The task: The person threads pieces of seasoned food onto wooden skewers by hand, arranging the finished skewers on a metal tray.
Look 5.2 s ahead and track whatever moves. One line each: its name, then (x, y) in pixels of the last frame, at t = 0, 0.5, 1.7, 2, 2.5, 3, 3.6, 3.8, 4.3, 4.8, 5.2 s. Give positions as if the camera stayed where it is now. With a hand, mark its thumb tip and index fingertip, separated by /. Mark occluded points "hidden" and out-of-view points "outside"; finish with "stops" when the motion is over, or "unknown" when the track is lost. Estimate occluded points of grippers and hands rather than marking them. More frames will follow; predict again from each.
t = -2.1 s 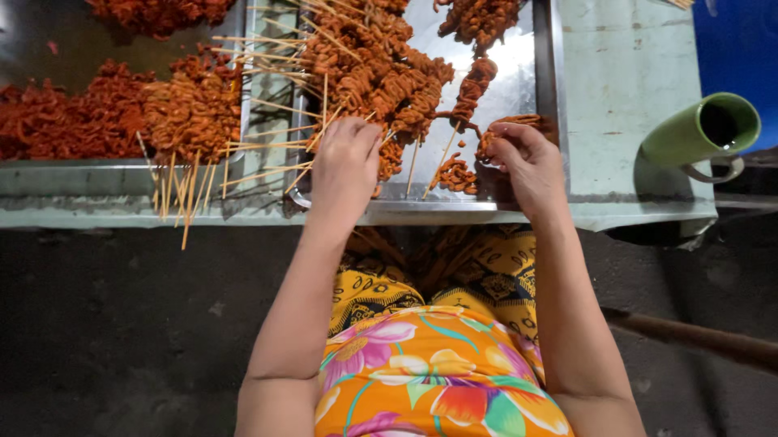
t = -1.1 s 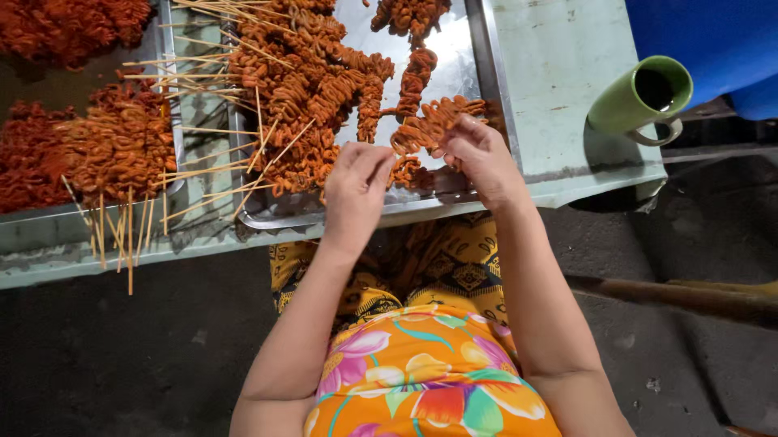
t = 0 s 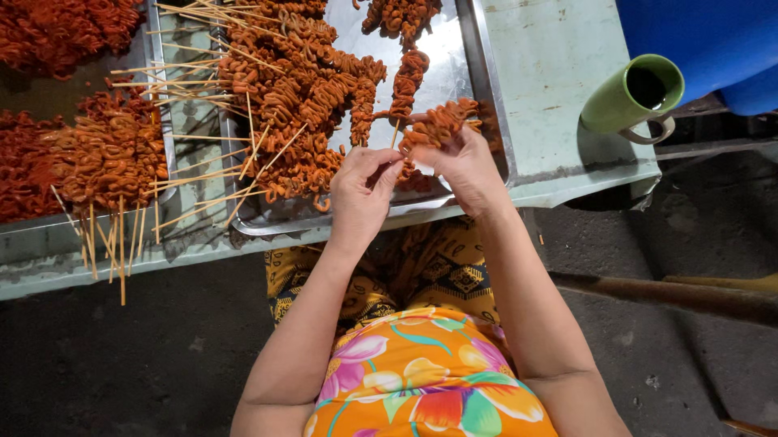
skewer of coiled orange intestines: (438, 125) (437, 125) (429, 130) (428, 132) (419, 130) (392, 129) (395, 129) (394, 129) (395, 130) (397, 131) (411, 142)
loose strand of orange intestine: hidden hidden hidden hidden hidden hidden hidden hidden (462, 152) (452, 138) (460, 124)
left hand: (399, 164)/(398, 153) (397, 162)/(396, 153) (395, 165)/(394, 155) (395, 166)/(394, 156) (385, 166)/(384, 157) (368, 164)/(365, 155) (370, 165)/(367, 155) (370, 165)/(366, 155) (370, 166)/(367, 156) (371, 166)/(368, 157) (379, 172)/(375, 163)
right hand: (418, 153)/(422, 122) (425, 135)/(424, 129) (484, 100)/(460, 91) (466, 107)/(461, 105) (458, 106)/(447, 102) (459, 124)/(457, 109) (481, 153)/(472, 149) (499, 131)/(493, 126) (478, 143)/(475, 142) (466, 129)/(464, 113) (478, 104)/(475, 102)

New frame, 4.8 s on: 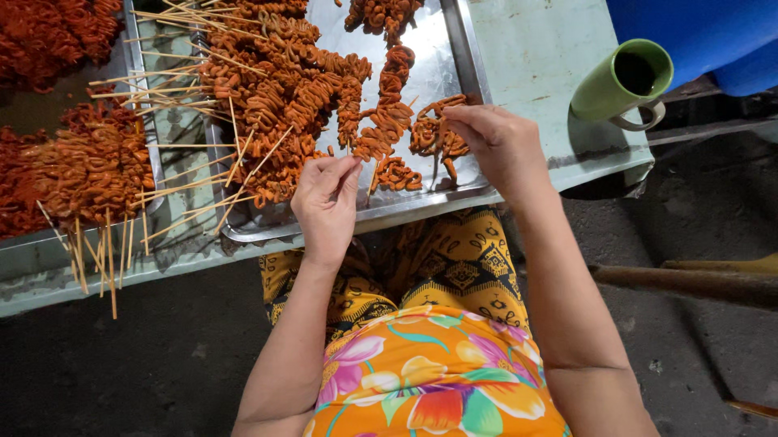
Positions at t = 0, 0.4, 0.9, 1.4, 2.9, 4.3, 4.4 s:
skewer of coiled orange intestines: (383, 131) (398, 141) (404, 141) (399, 138) stops
loose strand of orange intestine: (439, 136) (447, 121) (440, 119) (433, 120) (426, 119) stops
left hand: (358, 168)/(354, 158) (366, 173)/(362, 164) stops
right hand: (452, 126)/(449, 110) (464, 100)/(461, 98) (452, 105)/(447, 103) (451, 107)/(442, 103) (445, 102)/(441, 100) (434, 120)/(434, 114) (434, 119)/(432, 112)

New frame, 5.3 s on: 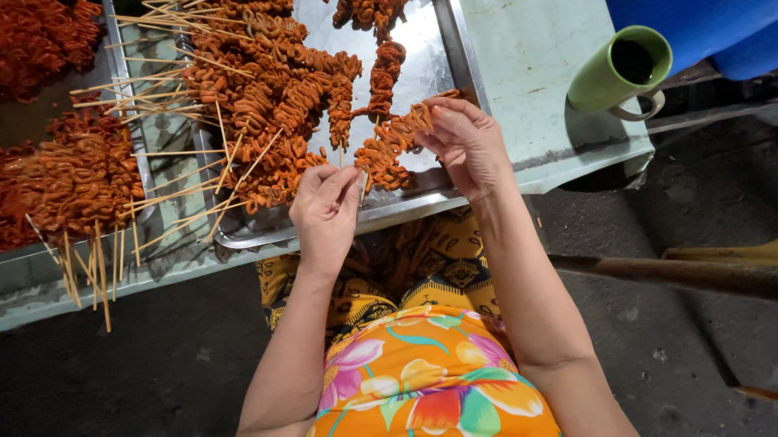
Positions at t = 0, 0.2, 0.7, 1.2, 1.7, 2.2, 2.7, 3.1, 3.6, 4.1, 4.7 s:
right hand: (441, 109)/(436, 101) (437, 111)/(429, 106) (435, 119)/(429, 106) (437, 111)/(432, 100) (437, 111)/(432, 103) (433, 112)/(429, 101) (436, 110)/(429, 105) (427, 109)/(421, 101) (435, 111)/(422, 109) (436, 108)/(431, 105) (440, 112)/(437, 106)

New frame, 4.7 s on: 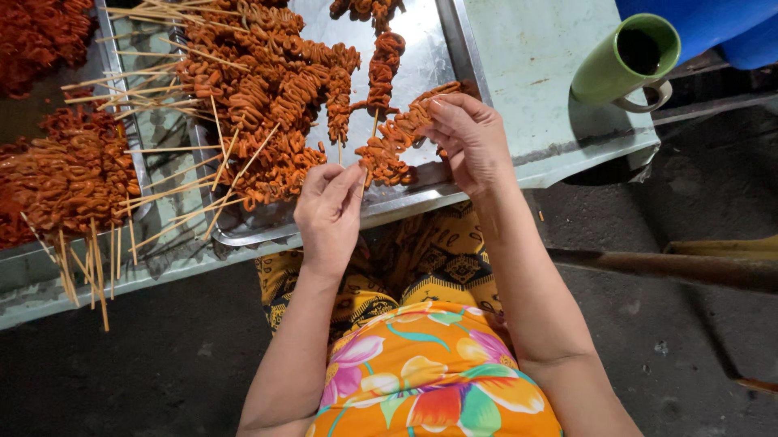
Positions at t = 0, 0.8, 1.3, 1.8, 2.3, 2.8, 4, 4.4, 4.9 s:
skewer of coiled orange intestines: (397, 135) (392, 138) (394, 131) (397, 128) (396, 127) (374, 96) (386, 106) (389, 107) (380, 102)
left hand: (363, 179)/(358, 168) (363, 174)/(357, 168) (360, 171)/(356, 164) (361, 173)/(351, 164) (360, 174)/(352, 167) (345, 163)/(350, 160) (352, 168)/(347, 163) stops
right hand: (440, 107)/(437, 101) (417, 127)/(415, 106) (381, 150)/(382, 120) (373, 161)/(371, 130) (374, 157)/(372, 131) (404, 127)/(392, 115) (383, 149)/(373, 145) (400, 151)/(387, 162) (401, 144)/(390, 122)

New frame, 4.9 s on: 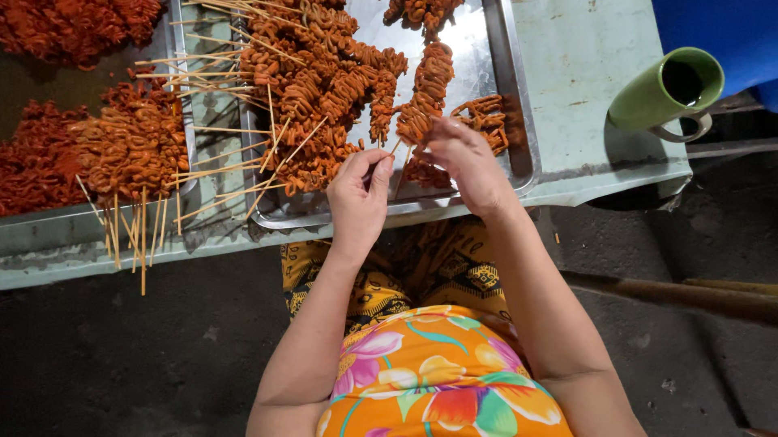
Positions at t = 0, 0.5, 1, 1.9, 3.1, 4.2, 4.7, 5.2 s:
skewer of coiled orange intestines: (424, 97) (431, 106) (438, 100) (443, 100) (103, 143) (85, 147) stops
skewer of dark red intestines: (432, 73) (432, 73) (432, 73) (432, 73) (432, 73) (432, 73) (429, 84) (402, 79)
left hand: (389, 160)/(386, 156) (391, 159)/(388, 156) (399, 156)/(396, 154) (396, 159)/(393, 153) (103, 207)/(96, 196) (373, 149)/(368, 143) (410, 143)/(405, 140) (366, 155)/(375, 150)
right hand: (437, 140)/(428, 118) (427, 146)/(418, 152) (460, 140)/(453, 128) (418, 155)/(421, 134) (467, 121)/(469, 98) (485, 119)/(487, 115) (472, 132)/(472, 125) (466, 133)/(464, 123)

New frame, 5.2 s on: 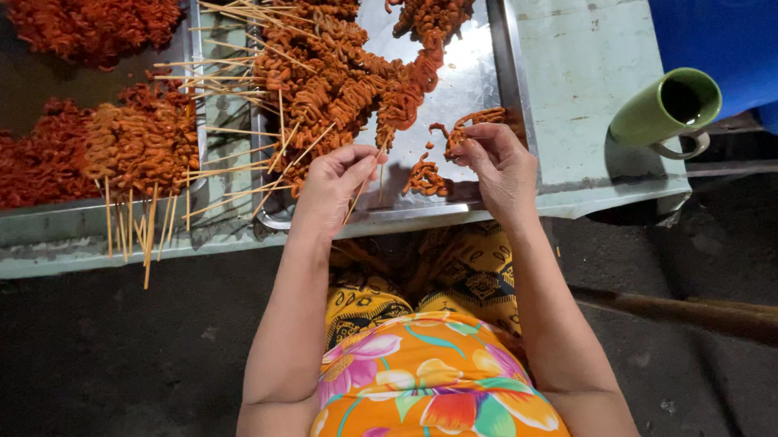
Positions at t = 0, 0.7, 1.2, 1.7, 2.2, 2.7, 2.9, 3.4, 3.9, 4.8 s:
skewer of dark red intestines: (410, 87) (407, 104) (432, 52) (426, 26) (450, 56) stops
slim skewer of orange intestines: (389, 115) (387, 109) (420, 72) (423, 53) (472, 53) (482, 52) stops
skewer of coiled orange intestines: (356, 97) (356, 97) (356, 97) (356, 97) (356, 97) (356, 97) (356, 97) (362, 101) (430, 121) (460, 127)
left hand: (372, 160)/(381, 156) (381, 167)/(375, 162) (407, 140)/(412, 137) (422, 120)/(426, 118) (550, 47)/(562, 60) (380, 141)/(381, 135) (329, 133)/(324, 131) (338, 122)/(339, 122) (394, 161)/(393, 155) (413, 171)/(409, 164)
right hand: (470, 142)/(468, 132) (454, 154)/(454, 147) (447, 166)/(447, 154) (446, 167)/(446, 155) (450, 181)/(450, 160) (441, 169)/(441, 157) (438, 166)/(438, 156) (439, 170)/(434, 162) (434, 171)/(433, 153) (425, 161)/(432, 122)

